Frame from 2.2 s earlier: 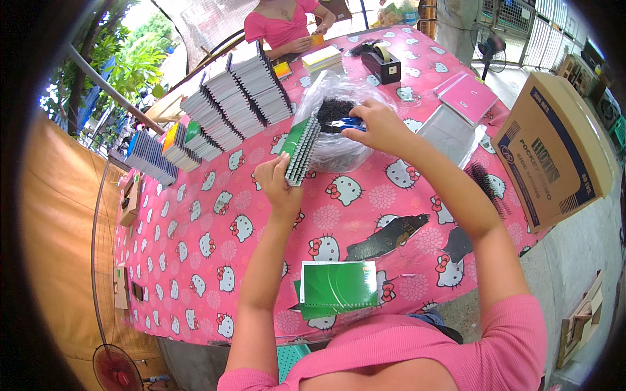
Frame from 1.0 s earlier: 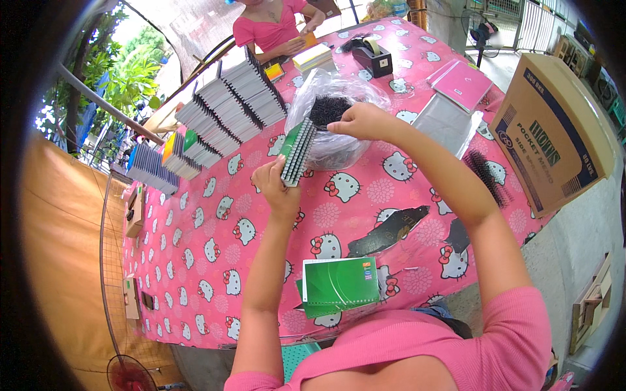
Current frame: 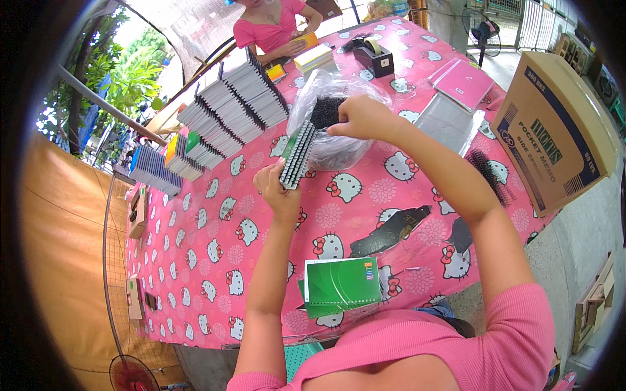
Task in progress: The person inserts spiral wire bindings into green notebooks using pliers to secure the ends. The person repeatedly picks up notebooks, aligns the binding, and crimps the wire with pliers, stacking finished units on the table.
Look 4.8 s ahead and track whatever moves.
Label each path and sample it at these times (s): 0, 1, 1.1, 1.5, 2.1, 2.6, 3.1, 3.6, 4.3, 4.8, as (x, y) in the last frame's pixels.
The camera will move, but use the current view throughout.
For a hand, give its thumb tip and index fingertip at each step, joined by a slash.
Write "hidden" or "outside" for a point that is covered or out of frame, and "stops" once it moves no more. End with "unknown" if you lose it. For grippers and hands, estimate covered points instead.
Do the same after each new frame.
blue-handled cutting pliers: (350, 148) (381, 191) stops
bunch of green spiral-bound notebooks: (296, 154) (298, 211) (297, 210) (296, 205) (304, 217) (314, 213) (302, 209) (305, 208) (305, 213) (300, 212)
left hand: (291, 172)/(283, 163) (312, 226)/(283, 202) (306, 226)/(283, 202) (288, 206)/(284, 205) (260, 229)/(270, 230) (296, 211)/(295, 215) (308, 219)/(290, 205) (317, 216)/(296, 205) (315, 217)/(292, 208) (304, 219)/(291, 208)
right hand: (331, 131)/(346, 123) (314, 211)/(302, 200) (311, 210)/(300, 200) (328, 197)/(320, 187) (316, 197)/(324, 189) (316, 210)/(331, 201) (318, 220)/(311, 195) (320, 218)/(314, 192) (320, 219)/(318, 191) (311, 221)/(306, 197)

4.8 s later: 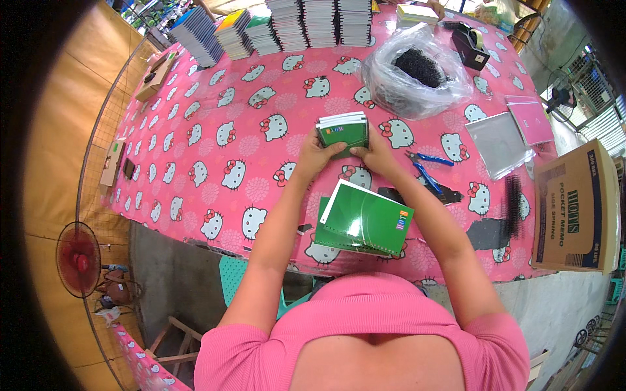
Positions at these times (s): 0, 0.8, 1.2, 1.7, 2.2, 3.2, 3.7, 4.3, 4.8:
bunch of green spiral-bound notebooks: (343, 134) (263, 191) stops
stack of unbound green notebooks: (365, 219) (375, 214) (371, 218) (378, 221) (403, 225) (363, 231) (358, 227) (364, 245) (387, 206)
left hand: (344, 143)/(334, 126) (289, 188)/(286, 170) (329, 210)/(337, 193) (337, 221)/(339, 200) (333, 203)/(317, 183) (358, 250)/(328, 199) (357, 249)/(325, 195) (360, 257)/(318, 214) (331, 229)/(302, 192)
right hand: (347, 149)/(354, 123) (421, 207)/(411, 209) (402, 218)/(396, 212) (408, 212)/(403, 205) (424, 222)/(418, 207) (364, 255)/(400, 186) (363, 253)/(376, 207) (371, 260)/(402, 195) (391, 215)/(377, 184)

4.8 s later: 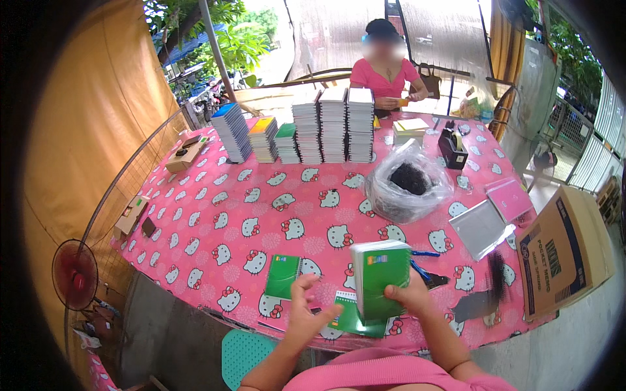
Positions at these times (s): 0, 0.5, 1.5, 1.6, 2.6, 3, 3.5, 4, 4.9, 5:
stack of unbound green notebooks: (381, 279) (365, 310) (376, 321) stops
black spiral binding coil: hidden hidden hidden hidden (494, 261) (461, 260) (409, 278) (408, 286) (389, 288) (387, 289)
left hand: (340, 305)/(317, 277) (356, 301)/(349, 288) (349, 303)/(352, 288) (359, 299)/(362, 289) (369, 294)/(369, 288) (376, 297)/(370, 289) stops
right hand: (386, 290)/(375, 272) (360, 315)/(355, 282) (366, 304)/(371, 294) (367, 304)/(372, 293) (491, 266)/(497, 267) (458, 262)/(459, 256) (395, 283)/(396, 279) (394, 287)/(393, 288) (381, 299)/(391, 288) (381, 300)/(390, 289)

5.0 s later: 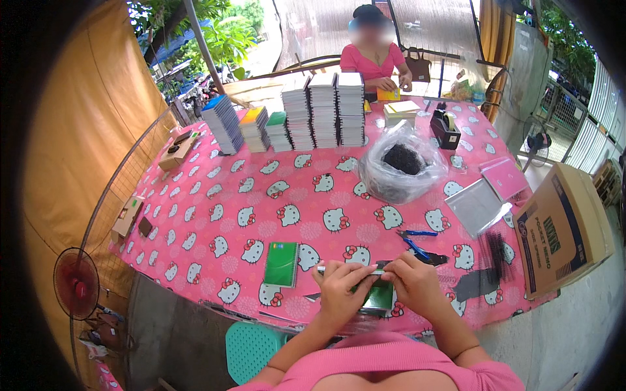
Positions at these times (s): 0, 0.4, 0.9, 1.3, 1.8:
black spiral binding coil: (386, 268) (383, 268) (380, 266) (366, 269) (357, 271)
left hand: (373, 279)/(371, 268) (373, 280)/(369, 267) (375, 279)/(372, 268) (369, 278)/(360, 250) (363, 278)/(355, 246)
right hand: (381, 279)/(390, 268) (383, 274)/(389, 270) (386, 287)/(394, 272) (379, 289)/(386, 271) (370, 293)/(378, 277)

